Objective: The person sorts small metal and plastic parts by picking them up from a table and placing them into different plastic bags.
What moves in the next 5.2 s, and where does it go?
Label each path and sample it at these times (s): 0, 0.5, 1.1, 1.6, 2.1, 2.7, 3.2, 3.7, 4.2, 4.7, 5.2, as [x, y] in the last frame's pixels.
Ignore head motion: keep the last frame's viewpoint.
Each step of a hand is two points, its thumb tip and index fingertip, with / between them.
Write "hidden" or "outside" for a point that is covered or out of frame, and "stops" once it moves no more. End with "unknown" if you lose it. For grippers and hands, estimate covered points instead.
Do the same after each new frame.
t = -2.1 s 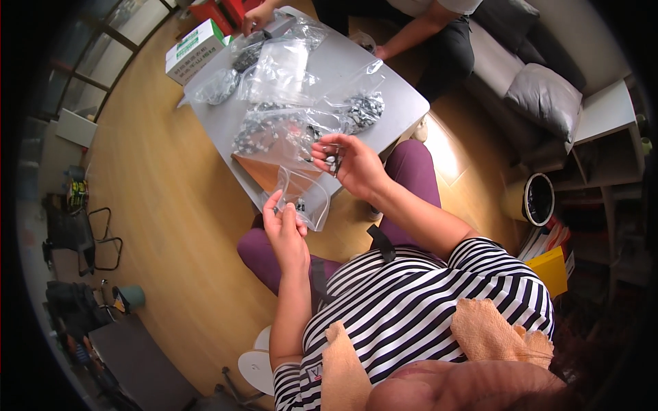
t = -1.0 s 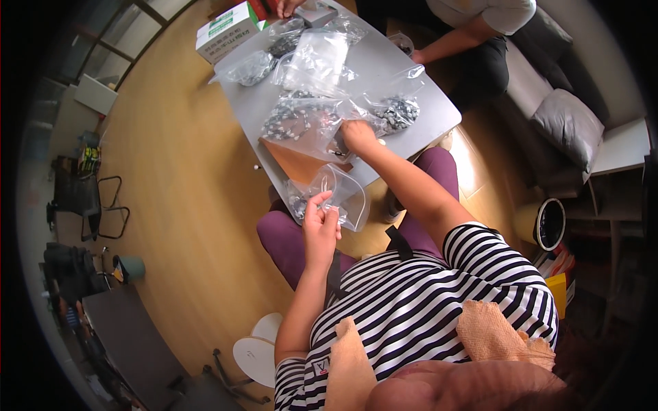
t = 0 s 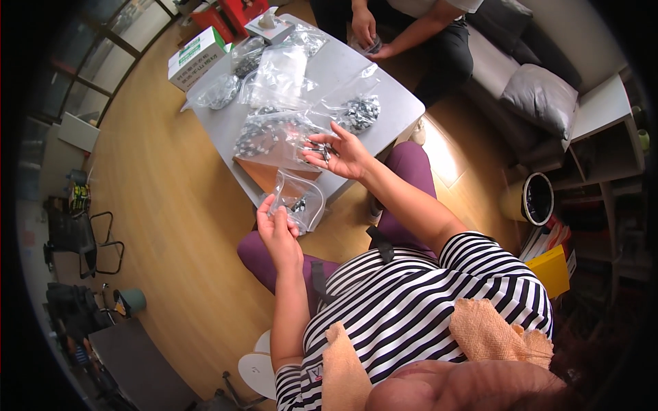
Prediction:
left hand: [282, 207]/[275, 197] [270, 213]/[263, 203] [273, 212]/[266, 204] [276, 210]/[270, 200] [279, 212]/[272, 203] [274, 211]/[268, 202] [278, 202]/[271, 193] [274, 209]/[267, 200] [277, 211]/[270, 202] [283, 208]/[275, 198] [284, 207]/[277, 198]
right hand: [332, 122]/[313, 138] [301, 180]/[298, 178] [313, 133]/[312, 128] [324, 142]/[323, 138] [316, 127]/[313, 128] [306, 125]/[307, 127] [284, 182]/[286, 184] [293, 139]/[289, 129] [293, 127]/[293, 124] [322, 119]/[302, 132] [284, 148]/[280, 142]

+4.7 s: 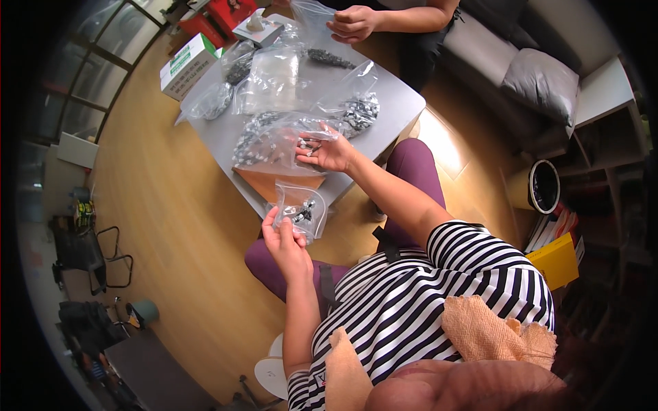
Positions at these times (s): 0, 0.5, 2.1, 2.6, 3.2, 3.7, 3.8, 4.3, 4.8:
clear zip bag of black and white parts: [299, 212] [301, 211] [293, 214] [300, 213] [301, 218] [293, 243] [273, 263] [241, 277] [231, 274]
fourth handful of small black and white parts: [308, 147] hidden hidden [314, 151] [312, 186] hidden hidden hidden hidden
left hand: [286, 219]/[278, 209] [287, 218]/[279, 209] [278, 220]/[271, 211] [283, 220]/[275, 211] [281, 221]/[274, 212] [290, 254]/[277, 240] [270, 272]/[258, 261] [237, 287]/[232, 276] [228, 300]/[223, 299]
right hand: [320, 121]/[300, 136] [283, 154]/[279, 148] [280, 147]/[272, 135] [324, 127]/[300, 140] [308, 171]/[297, 180] [305, 244]/[301, 238] [282, 251]/[291, 260] [260, 213]/[262, 209] [296, 192]/[297, 190]

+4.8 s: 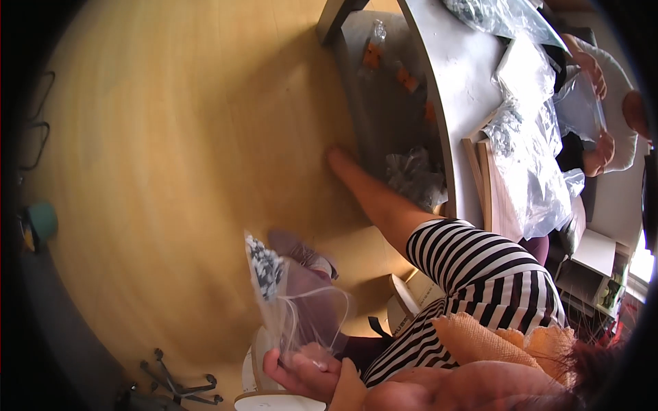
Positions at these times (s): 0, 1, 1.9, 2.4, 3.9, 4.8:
clear zip bag of black and white parts: [293, 296] [528, 357] [562, 230] [551, 234] [545, 223] [550, 246]
clear zip bag of dark screws: [576, 108] [576, 108] [576, 108] [566, 113] [567, 165] [557, 198]
left hand: [295, 356]/[272, 347] outside/[541, 404] [584, 229]/[584, 207] [563, 244]/[558, 218] [571, 205]/[569, 186] [576, 232]/[582, 199]
right hand: [327, 149]/[326, 146] [539, 338]/[552, 306] [577, 205]/[575, 165] [583, 134]/[579, 118] [570, 223]/[569, 192] [571, 213]/[574, 202]

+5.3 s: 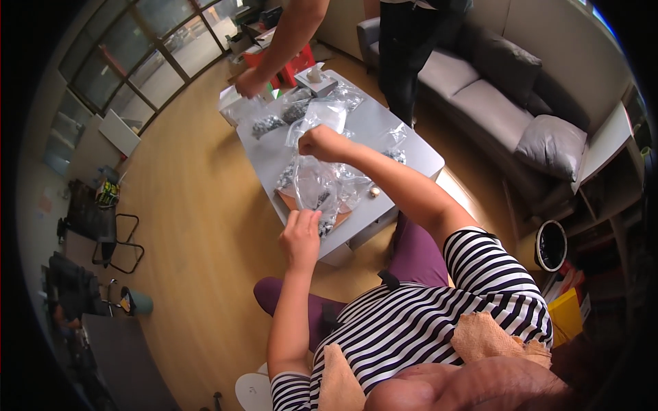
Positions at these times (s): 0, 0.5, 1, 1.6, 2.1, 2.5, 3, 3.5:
clear zip bag of dark screws: [315, 183] [312, 190] [309, 199] [314, 192] [301, 174] [227, 151] [57, 266] [57, 287]
left hand: [320, 216]/[316, 211] [278, 203]/[273, 208] [289, 204]/[286, 197] [323, 213]/[308, 195] [285, 211]/[283, 207] [235, 221]/[228, 214] [104, 322]/[95, 312] [84, 321]/[82, 319]
right hand: [304, 152]/[304, 152] [314, 152]/[311, 148] [333, 155]/[331, 151] [331, 168]/[331, 164] [338, 159]/[337, 156] [299, 144]/[292, 140] [102, 227]/[95, 226] [88, 259]/[87, 260]

